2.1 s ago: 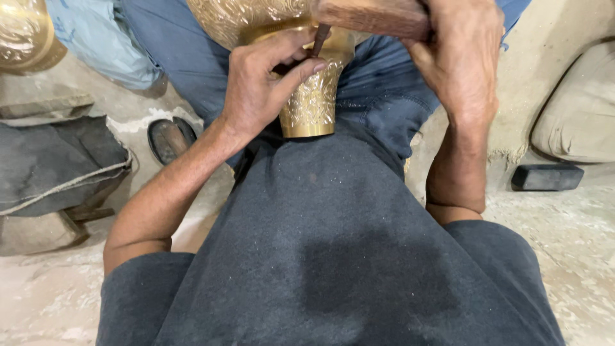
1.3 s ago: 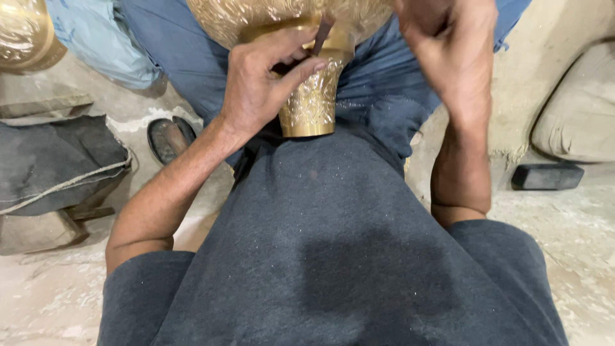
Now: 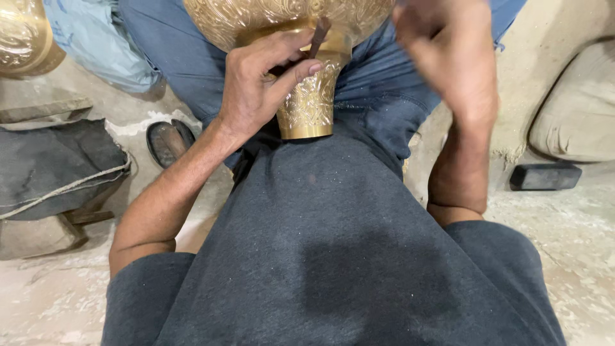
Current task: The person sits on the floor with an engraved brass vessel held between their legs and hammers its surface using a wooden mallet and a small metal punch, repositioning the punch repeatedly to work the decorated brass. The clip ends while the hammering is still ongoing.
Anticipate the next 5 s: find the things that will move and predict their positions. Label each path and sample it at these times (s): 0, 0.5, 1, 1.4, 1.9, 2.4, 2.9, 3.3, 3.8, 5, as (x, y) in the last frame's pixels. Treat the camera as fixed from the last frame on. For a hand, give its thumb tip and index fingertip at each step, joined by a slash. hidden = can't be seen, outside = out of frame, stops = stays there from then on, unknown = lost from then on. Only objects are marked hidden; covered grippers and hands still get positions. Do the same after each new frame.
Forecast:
wooden mallet: (421, 15) (427, 16) (415, 17) (430, 18) (377, 25) (382, 21) (417, 10) (420, 13) (437, 12) (381, 19)
small metal punch: (318, 37) (319, 37) (320, 38) (320, 40) (317, 48) (310, 36) (312, 35) (315, 34) (316, 34) (310, 46)
right hand: (428, 14)/outside (413, 35)/(421, 11) (398, 37)/(408, 7) (398, 33)/(422, 21) (403, 38)/(413, 15) (400, 36)/outside (403, 32)/(418, 3) (417, 29)/(425, 2) (411, 23)/(432, 12) (415, 28)/outside

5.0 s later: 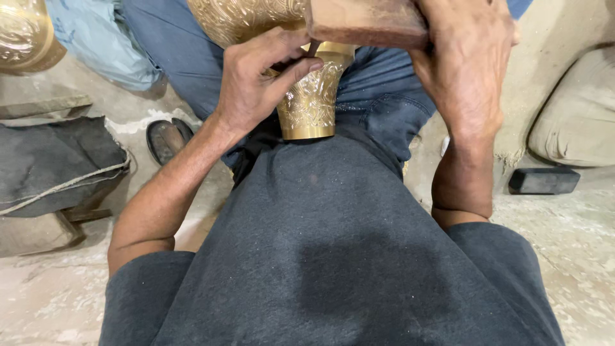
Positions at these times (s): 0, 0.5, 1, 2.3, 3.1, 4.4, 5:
wooden mallet: (384, 23) (469, 14) (427, 17) (439, 22) (419, 15) (398, 17) (436, 19)
small metal punch: (313, 48) (318, 40) (320, 40) (321, 45) (302, 32) (314, 36) (316, 38)
left hand: (317, 67)/(314, 31) (317, 66)/(313, 30) (317, 67)/(314, 33) (318, 70)/(314, 38) (305, 55)/(302, 30) (315, 62)/(313, 28) (317, 65)/(313, 32)
right hand: (418, 32)/(429, 4) (425, 17)/(439, 20) (427, 16)/(444, 30) (414, 37)/(428, 6) (419, 32)/outside (411, 28)/(431, 6) (418, 39)/(434, 1)

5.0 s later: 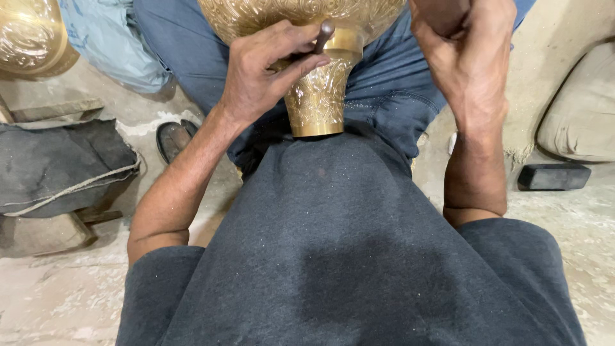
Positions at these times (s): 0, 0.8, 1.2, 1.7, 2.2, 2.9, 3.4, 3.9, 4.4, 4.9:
wooden mallet: (442, 15) (393, 20) (442, 13) (389, 20) (392, 18) (436, 13) (390, 15) (393, 14) (397, 14) (442, 12)
small metal punch: (323, 37) (319, 49) (324, 34) (319, 46) (319, 44) (326, 33) (321, 43) (322, 43) (324, 42) (327, 34)
right hand: (424, 36)/outside (431, 41)/(441, 3) (437, 25)/(457, 16) (435, 19)/(449, 10) (436, 29)/(443, 3) (441, 36)/outside (432, 29)/(440, 4) (435, 22)/outside (437, 32)/(443, 4) (421, 18)/outside

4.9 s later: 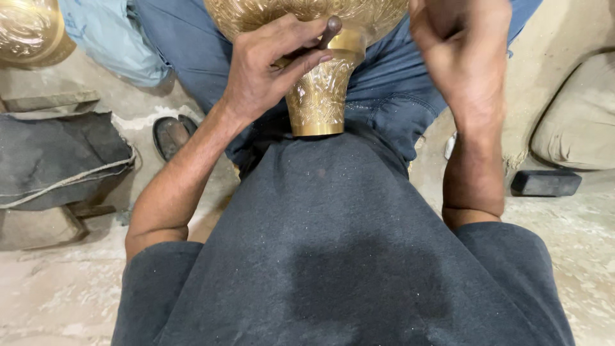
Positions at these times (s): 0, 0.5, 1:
wooden mallet: (444, 15) (461, 15) (402, 9)
right hand: (423, 21)/(450, 2) (434, 27)/(457, 4) (439, 35)/(440, 7)

